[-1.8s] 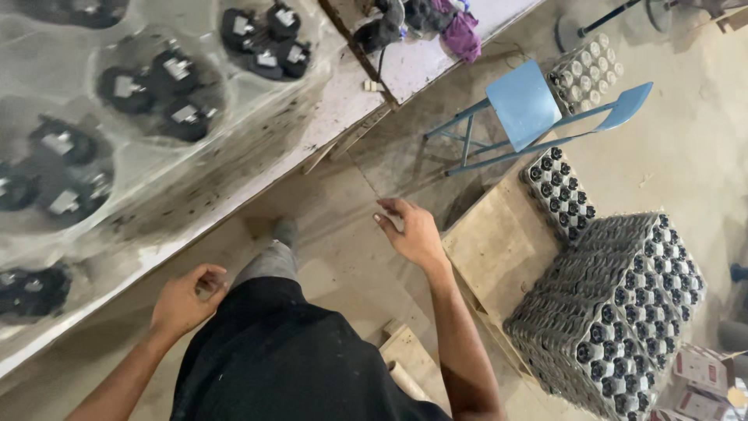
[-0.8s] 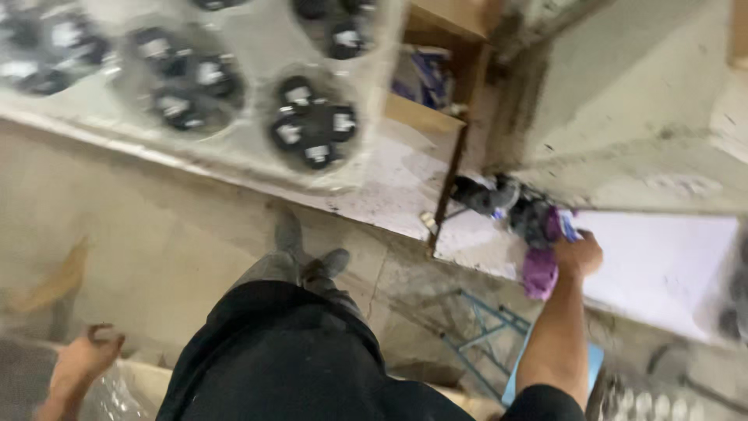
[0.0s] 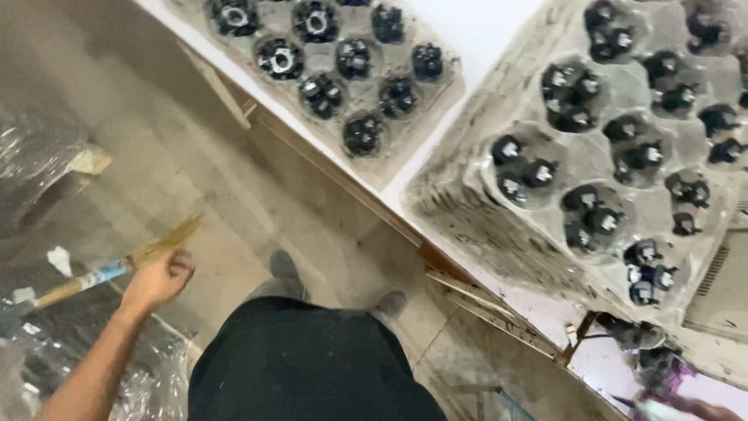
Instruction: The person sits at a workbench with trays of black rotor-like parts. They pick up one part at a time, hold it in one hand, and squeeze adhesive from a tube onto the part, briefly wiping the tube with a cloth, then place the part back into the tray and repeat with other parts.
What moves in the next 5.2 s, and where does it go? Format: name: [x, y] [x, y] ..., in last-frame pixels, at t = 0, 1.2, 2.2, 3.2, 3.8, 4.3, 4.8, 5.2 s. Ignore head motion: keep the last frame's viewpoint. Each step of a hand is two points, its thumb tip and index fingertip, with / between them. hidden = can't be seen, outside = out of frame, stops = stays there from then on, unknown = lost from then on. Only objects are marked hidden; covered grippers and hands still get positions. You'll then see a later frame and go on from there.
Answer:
blue and white adhesive tube: [666, 412] [444, 152] hidden [471, 76] [390, 170] [411, 161] [390, 63] [362, 18]
clear tray of stators and small coils: [321, 58] [320, 56] outside outside stops
black stator with metal hub: hidden hidden [430, 87] [430, 87] [429, 90] [398, 31] outside outside
left hand: [202, 262]/[194, 247] outside outside outside [407, 87]/[424, 87] [395, 30]/[386, 39] outside outside
right hand: [663, 366]/[687, 376] [433, 155]/[454, 156] outside [495, 68]/[462, 79] [406, 178]/[399, 171] [426, 177]/[425, 170] [398, 60]/[410, 63] [365, 17]/[387, 10]

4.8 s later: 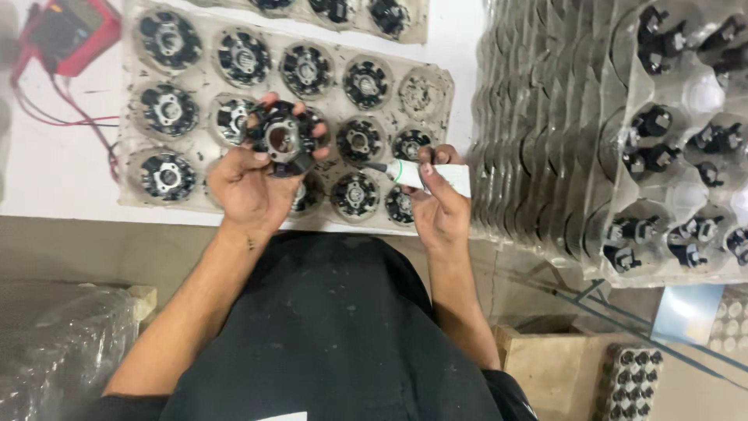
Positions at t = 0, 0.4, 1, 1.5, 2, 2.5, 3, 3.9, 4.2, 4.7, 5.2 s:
blue and white adhesive tube: [425, 177] [395, 174] [366, 262] [369, 254] [381, 250] [368, 257] [335, 155] [293, 265] [300, 264] [316, 254] [477, 217]
black stator with metal hub: [284, 139] [234, 134] [188, 138] [213, 135] [237, 132] [210, 158] [141, 200] [178, 210] [190, 207] [212, 195] [318, 132]
left hand: [261, 152]/[272, 100] [191, 130]/[231, 83] [158, 170]/[211, 99] [189, 168]/[239, 100] [209, 152]/[260, 100] [154, 171]/[202, 109] [83, 212]/[107, 153] [123, 209]/[157, 169] [134, 203]/[172, 168] [158, 185]/[198, 156] [291, 101]/[319, 102]
right hand: [432, 168]/[439, 157] [398, 175]/[399, 135] [338, 254]/[379, 260] [351, 264]/[378, 250] [367, 251]/[395, 248] [352, 265]/[381, 253] [347, 164]/[349, 134] [275, 261]/[300, 262] [282, 258]/[306, 259] [297, 242]/[315, 248] [473, 213]/[490, 214]

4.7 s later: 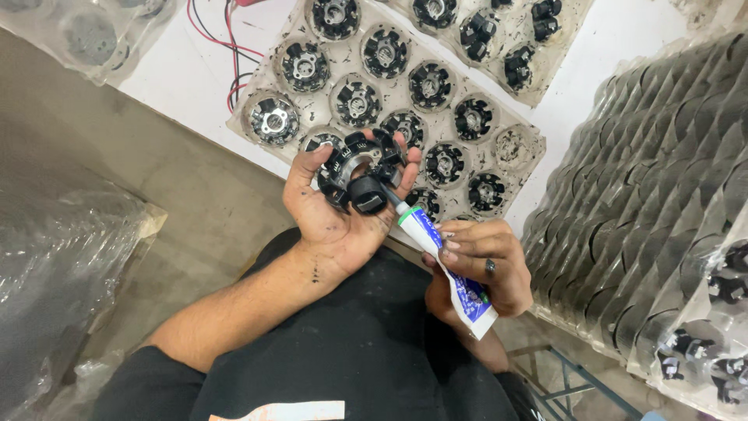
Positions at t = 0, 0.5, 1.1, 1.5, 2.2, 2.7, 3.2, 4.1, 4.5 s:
blue and white adhesive tube: [444, 260] [559, 283] [553, 282] [557, 169] [586, 29] outside [617, 144] [516, 216] [539, 264]
clear tray of stators and small coils: [485, 26] [485, 26] [485, 26] [485, 26] outside outside [469, 34] [396, 142] [408, 137]
black stator with metal hub: [360, 172] [423, 151] [519, 156] [517, 149] [517, 149] [517, 149] [517, 149] hidden hidden
left hand: [323, 146]/[367, 136] [414, 116]/[435, 126] [527, 149]/[531, 138] outside outside outside outside [268, 73]/[273, 26] [312, 95]/[317, 64]
right hand: [429, 242]/[448, 254] [558, 279]/[572, 286] [552, 276]/[557, 269] [555, 133]/[560, 143] [571, 21]/[583, 30] [633, 3]/outside [609, 154]/[638, 141] [510, 222]/[527, 219] [557, 240]/[533, 242]

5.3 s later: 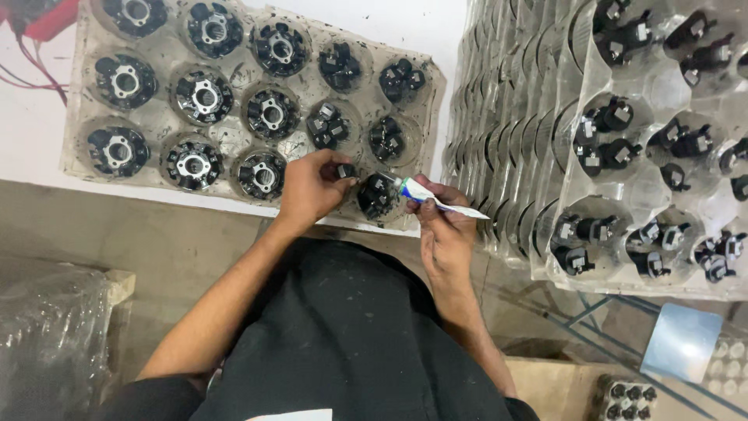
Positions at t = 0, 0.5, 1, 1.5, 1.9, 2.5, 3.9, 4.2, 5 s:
blue and white adhesive tube: [435, 200] [489, 251] [461, 271] [461, 277] [455, 277] [454, 284] [455, 267] [455, 264] [469, 223]
small black coil: [345, 172] [361, 185] [345, 179] [355, 186] [372, 192] [371, 192] [382, 209] [379, 206] [338, 179]
left hand: [348, 183]/[344, 165] [361, 208]/[351, 156] [354, 198]/[342, 155] [355, 208]/[357, 154] [374, 216]/[378, 164] [377, 217]/[378, 165] [367, 216]/[398, 192] [358, 206]/[396, 190] [342, 192]/[336, 169]
right hand: [428, 200]/[433, 187] [460, 238]/[501, 244] [427, 247]/[476, 260] [431, 266]/[479, 273] [429, 275]/[483, 278] [427, 280]/[481, 291] [446, 260]/[467, 269] [443, 248]/[465, 262] [463, 217]/[491, 223]

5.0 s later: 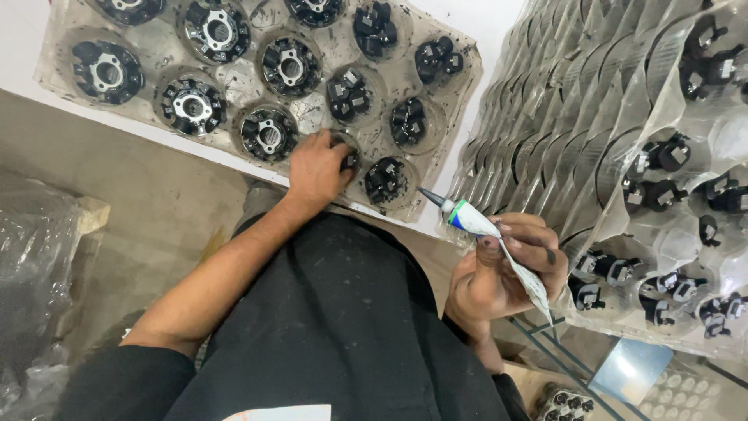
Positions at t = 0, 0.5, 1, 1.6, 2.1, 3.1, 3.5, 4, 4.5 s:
blue and white adhesive tube: [493, 243] [484, 249] [424, 281] [316, 302] [301, 303] [289, 300] [296, 294] [301, 289] [345, 267]
small black coil: hidden hidden [340, 125] [259, 164] [249, 175] [253, 191] [253, 198] [253, 185] [289, 153]
left hand: [350, 172]/[349, 147] [333, 156]/[340, 140] [334, 143]/[346, 116] [255, 188]/[269, 133] [242, 194]/[260, 142] [240, 204]/[276, 160] [227, 205]/[279, 176] [222, 187]/[285, 174] [276, 165]/[296, 133]
right hand: [489, 237]/[516, 248] [489, 246]/[504, 253] [425, 274]/[436, 286] [310, 272]/[344, 318] [280, 282]/[317, 318] [285, 273]/[310, 317] [290, 266]/[312, 317] [292, 261]/[316, 305] [342, 249]/[371, 286]

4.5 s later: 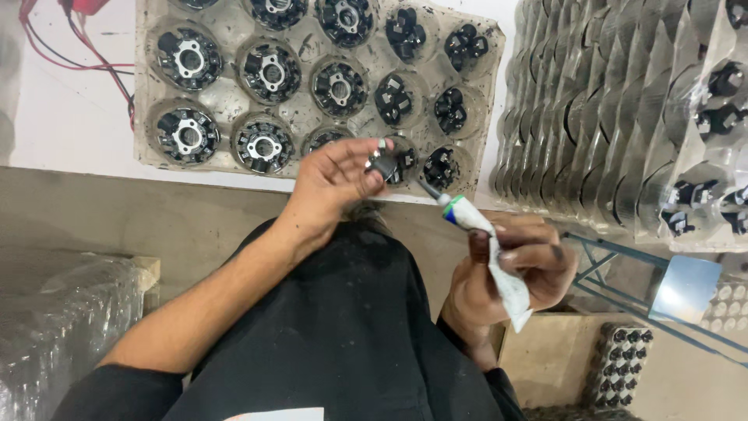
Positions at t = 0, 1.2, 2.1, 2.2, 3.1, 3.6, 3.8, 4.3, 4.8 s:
blue and white adhesive tube: [486, 246] [550, 245] [515, 209] [509, 208] [467, 182] [454, 248] [449, 248] [434, 252] [445, 237]
small black coil: hidden hidden [377, 163] [376, 161] [356, 157] [356, 177] stops
left hand: [377, 177]/[383, 145] [377, 146]/[376, 144] [372, 176]/[369, 148] [377, 178]/[369, 149] [362, 175]/[358, 136] [365, 197]/[366, 148] stops
right hand: [480, 231]/[514, 255] [555, 238]/[566, 235] [549, 219]/[534, 198] [544, 214]/[522, 193] [476, 190]/[487, 174] [447, 235]/[482, 270] [444, 238]/[472, 272] [427, 264]/[456, 270] [434, 231]/[468, 239]

